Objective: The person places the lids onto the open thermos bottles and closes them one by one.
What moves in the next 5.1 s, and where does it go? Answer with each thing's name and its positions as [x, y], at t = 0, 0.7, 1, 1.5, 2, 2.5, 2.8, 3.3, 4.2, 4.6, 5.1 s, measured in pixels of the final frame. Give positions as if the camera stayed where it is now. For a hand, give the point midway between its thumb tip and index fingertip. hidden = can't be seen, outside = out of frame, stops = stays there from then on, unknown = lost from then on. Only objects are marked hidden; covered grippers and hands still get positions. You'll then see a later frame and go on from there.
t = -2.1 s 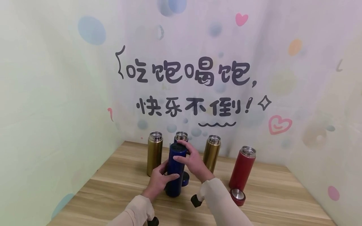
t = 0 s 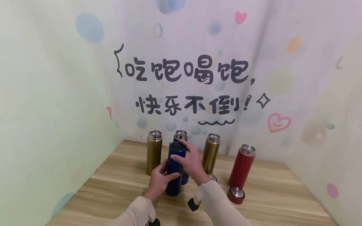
blue thermos bottle: [175, 175] [175, 175] [175, 175] [174, 173] [167, 174] [161, 176] [156, 176] [143, 172] [132, 166] stops
blue thermos lid: [178, 149] [178, 148] [177, 148] [176, 148] [169, 148] [162, 150] [156, 150] [143, 146] [131, 141] stops
left hand: [174, 164] [174, 164] [173, 164] [172, 164] [165, 164] [158, 167] [152, 167] [140, 163] [130, 157] [130, 157] [117, 153]
right hand: [175, 147] [175, 146] [178, 148] [183, 158] [182, 165] [181, 170] [180, 173] [180, 173] [182, 174] [183, 175] [185, 177]

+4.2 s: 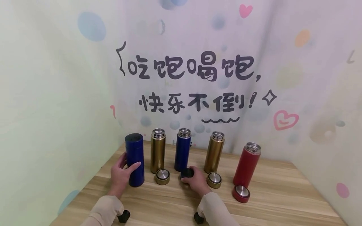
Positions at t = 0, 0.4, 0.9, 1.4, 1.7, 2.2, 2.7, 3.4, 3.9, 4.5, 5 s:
blue thermos lid: [187, 174] [189, 175] [192, 178] [195, 180] [197, 181] [199, 182] [200, 182] [201, 177] [202, 173] [203, 170] [204, 166]
left hand: [133, 156] [133, 155] [120, 152] [142, 163] [155, 164] [173, 155] [179, 145] [180, 146] [181, 146] [183, 148] [184, 151]
right hand: [185, 172] [186, 173] [189, 176] [192, 177] [194, 178] [197, 180] [199, 180] [200, 176] [202, 172] [203, 168] [204, 164]

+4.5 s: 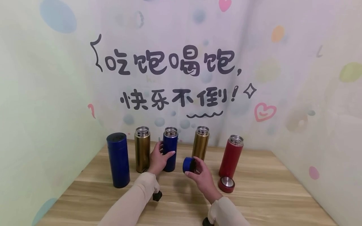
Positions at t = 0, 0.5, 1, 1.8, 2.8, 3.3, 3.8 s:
blue thermos bottle: [170, 149] [172, 153] [175, 155] [175, 156] stops
blue thermos lid: [189, 166] [190, 162] [191, 156] [190, 146] [185, 135] [182, 135] [179, 135]
left hand: [168, 146] [170, 148] [173, 151] stops
right hand: [189, 164] [190, 160] [191, 154] [190, 145] [185, 133] [182, 130] [177, 131]

